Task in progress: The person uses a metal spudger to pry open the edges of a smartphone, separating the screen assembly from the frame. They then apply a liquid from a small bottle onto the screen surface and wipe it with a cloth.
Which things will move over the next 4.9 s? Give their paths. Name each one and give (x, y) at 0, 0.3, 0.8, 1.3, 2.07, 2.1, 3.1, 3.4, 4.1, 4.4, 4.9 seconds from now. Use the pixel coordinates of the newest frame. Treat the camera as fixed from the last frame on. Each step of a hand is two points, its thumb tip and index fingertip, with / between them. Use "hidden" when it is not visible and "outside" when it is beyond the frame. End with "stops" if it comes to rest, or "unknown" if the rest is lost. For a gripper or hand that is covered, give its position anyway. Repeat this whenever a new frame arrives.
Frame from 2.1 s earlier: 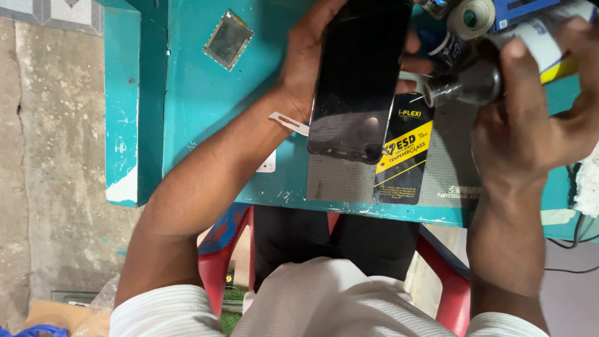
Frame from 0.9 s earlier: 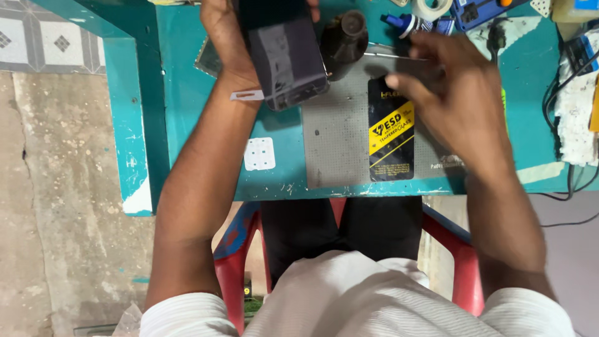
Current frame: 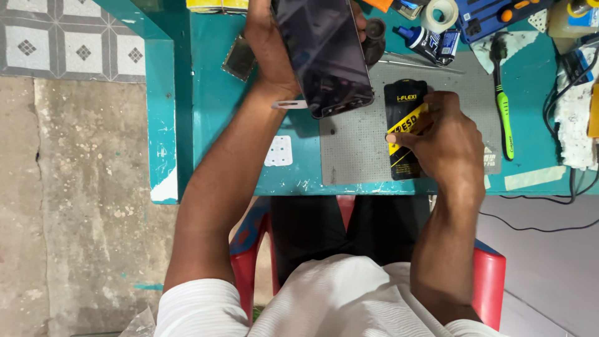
black smartphone: (323, 51) (322, 46) (322, 45) (326, 47) (327, 52) (327, 53) (331, 51) (336, 52) (357, 71) (369, 78) (389, 97)
black and yellow screen protector sheet: (407, 129) (404, 128) (399, 125) (436, 123) (457, 141) (460, 142) (434, 128) (450, 125) (468, 142) (480, 142) (496, 140)
left hand: outside/(341, 8) outside/(340, 10) outside/(343, 4) outside outside/(333, 4) outside/(333, 4) (258, 0)/(341, 6) outside/(350, 5) (313, 11)/(386, 13) (335, 19)/(404, 12) (373, 42)/(426, 40)
right hand: (390, 141)/(432, 104) (388, 142)/(431, 100) (389, 141)/(429, 92) (424, 125)/(436, 115) (424, 127)/(442, 121) (425, 127)/(442, 121) (387, 122)/(407, 115) (382, 119)/(410, 107) (404, 112)/(428, 106) (414, 108)/(441, 101) (430, 107)/(455, 99)

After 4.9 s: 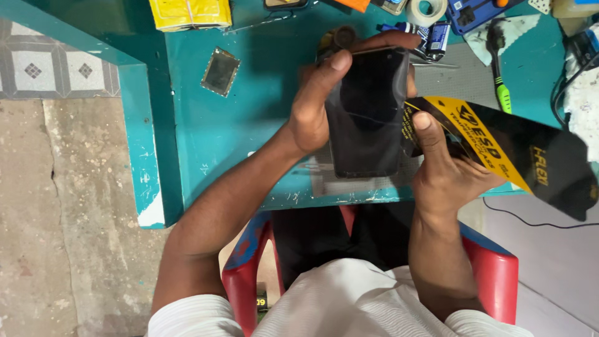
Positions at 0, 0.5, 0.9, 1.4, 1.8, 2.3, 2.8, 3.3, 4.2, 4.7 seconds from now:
black smartphone: (367, 112) (373, 119) (375, 124) (370, 118) (303, 94) (267, 71) (333, 114) (331, 120) (333, 124) (336, 126)
dark bottle with white label: (335, 44) (335, 44) (335, 44) (335, 44) (377, 25) outside outside outside outside outside
black and yellow screen protector sheet: (496, 150) (487, 144) (484, 137) (503, 72) (409, 51) (335, 32) (453, 106) (462, 105) (469, 112) (470, 116)
left hand: (341, 57)/(407, 46) (357, 67)/(410, 64) (362, 68)/(412, 67) (345, 56)/(399, 55) (238, 30)/(264, 15) (197, 4)/outside (330, 36)/(361, 44) (317, 54)/(335, 40) (330, 48)/(348, 49) (331, 50)/(349, 47)
right hand: (421, 114)/(449, 104) (427, 115)/(446, 108) (428, 111)/(450, 103) (433, 111)/(438, 112) (389, 129)/(407, 107) (335, 82)/(367, 32) outside (432, 9)/outside (464, 15)/outside (458, 22)/outside

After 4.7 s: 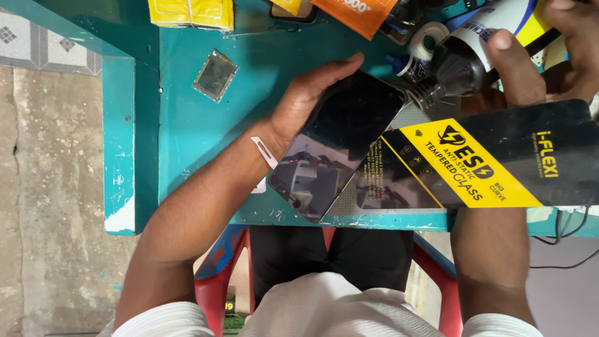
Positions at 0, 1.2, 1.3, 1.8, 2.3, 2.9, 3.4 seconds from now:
black smartphone: (338, 144) (338, 151) (338, 153) (341, 154) (345, 155) (352, 153) (356, 155)
dark bottle with white label: (485, 42) (483, 40) (482, 40) (477, 38) stops
black and yellow screen protector sheet: (479, 159) (477, 187) (478, 191) (475, 196) (472, 203) (468, 212) (467, 218)
left hand: (345, 64)/(365, 63) (347, 74)/(365, 70) (345, 78)/(365, 71) (346, 82)/(368, 76) (356, 80)/(376, 73) (351, 52)/(376, 53) (353, 66)/(372, 44)
right hand: (486, 60)/(552, 20) (481, 68)/(496, 37) (474, 61)/(493, 34) (467, 52)/(488, 33) (462, 53)/(481, 33) (468, 50)/(481, 28) (468, 49)/(487, 27)

